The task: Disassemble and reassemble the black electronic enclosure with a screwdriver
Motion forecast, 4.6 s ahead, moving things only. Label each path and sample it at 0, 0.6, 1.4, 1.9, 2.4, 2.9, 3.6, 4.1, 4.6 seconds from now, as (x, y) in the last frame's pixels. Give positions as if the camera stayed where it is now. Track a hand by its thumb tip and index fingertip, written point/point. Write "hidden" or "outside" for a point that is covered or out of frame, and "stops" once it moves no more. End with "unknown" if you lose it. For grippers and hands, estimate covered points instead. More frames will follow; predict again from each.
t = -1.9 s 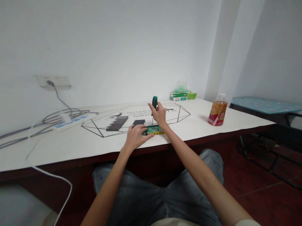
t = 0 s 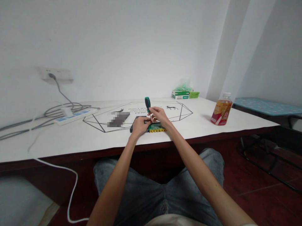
green and black screwdriver: (149, 108) (150, 108) (150, 107) (150, 108) (150, 108) (150, 108) (151, 108) (155, 108) (160, 107)
right hand: (147, 108)/(148, 112) (146, 110)/(149, 113) (146, 110)/(149, 114) (145, 110)/(149, 115) (145, 110)/(149, 115) (145, 111)/(150, 116) (145, 111)/(150, 116) (147, 107)/(150, 114) (154, 102)/(154, 110)

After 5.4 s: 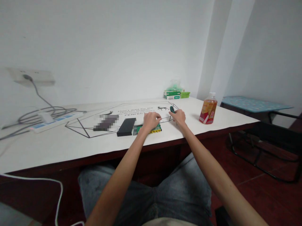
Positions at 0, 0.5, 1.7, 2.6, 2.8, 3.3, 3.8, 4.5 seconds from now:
green and black screwdriver: (173, 112) (172, 116) stops
green circuit board with yellow ports: (149, 129) (149, 129) (149, 129) (150, 121) (150, 120) (147, 116) stops
left hand: (160, 118)/(161, 118) (157, 119)/(158, 119) (135, 125)/(134, 120) (141, 128)/(139, 114) (141, 128)/(140, 114) (140, 124)/(136, 112) (139, 121)/(139, 122) (136, 118)/(135, 127)
right hand: (170, 112)/(172, 116) (171, 118)/(173, 117) (163, 116)/(166, 118) (154, 126)/(161, 119) (155, 126)/(160, 118) (154, 120)/(158, 110) (154, 121)/(158, 118) (155, 119)/(158, 118)

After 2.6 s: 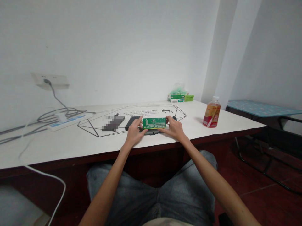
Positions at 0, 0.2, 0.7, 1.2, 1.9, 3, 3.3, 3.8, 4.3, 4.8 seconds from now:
green circuit board with yellow ports: (154, 123) (154, 122) (152, 118) (152, 118) (151, 119) (153, 120) (154, 120) (152, 122) (153, 126) (153, 129)
left hand: (146, 129)/(145, 115) (146, 129)/(145, 116) (145, 125)/(142, 113) (144, 122)/(145, 123) (142, 119)/(140, 128) (146, 122)/(142, 127) (147, 123)/(143, 127) (145, 126)/(145, 117) (149, 129)/(146, 121) (150, 132)/(146, 128)
right hand: (159, 128)/(165, 121) (160, 128)/(164, 120) (158, 122)/(162, 112) (158, 123)/(163, 120) (159, 121)/(162, 120) (159, 123)/(163, 124) (160, 120)/(164, 122) (157, 128)/(161, 120) (158, 128)/(160, 122) (158, 132)/(160, 126)

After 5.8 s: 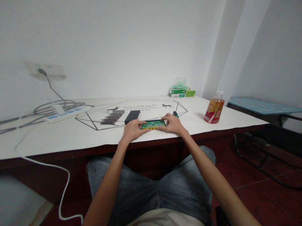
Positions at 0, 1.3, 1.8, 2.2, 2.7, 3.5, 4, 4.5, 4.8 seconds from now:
green and black screwdriver: (176, 115) (182, 107) (178, 107) (178, 107) (160, 110) stops
left hand: (150, 129)/(146, 124) (152, 128)/(152, 123) (152, 129)/(153, 121) (151, 124)/(150, 119) (148, 121)/(148, 121) (145, 122)/(147, 123) stops
right hand: (156, 129)/(161, 121) (182, 103)/(182, 106) (178, 104)/(179, 106) (178, 102)/(180, 106) (161, 105)/(165, 108) stops

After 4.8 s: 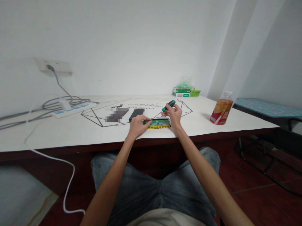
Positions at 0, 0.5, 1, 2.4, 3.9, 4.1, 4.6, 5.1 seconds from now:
green and black screwdriver: (165, 109) (171, 105) (162, 105) (159, 105) (160, 108) stops
left hand: (151, 121)/(151, 122) (157, 128)/(156, 121) stops
right hand: (165, 103)/(169, 107) (171, 99)/(172, 102) (159, 101)/(162, 100) (155, 101)/(156, 94) (154, 102)/(156, 97) (157, 100)/(156, 95) (155, 103)/(156, 96) (153, 103)/(156, 100)

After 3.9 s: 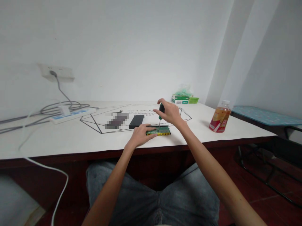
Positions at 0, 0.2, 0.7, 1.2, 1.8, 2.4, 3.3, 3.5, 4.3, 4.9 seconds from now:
right hand: (155, 109)/(157, 105) (158, 107)/(157, 103) (156, 111)/(157, 104) (154, 110)/(158, 107) (160, 109)/(161, 107) (161, 110)/(161, 109) (159, 109)/(163, 110) (159, 112)/(161, 110) (159, 108)/(162, 109) (160, 112)/(160, 109)

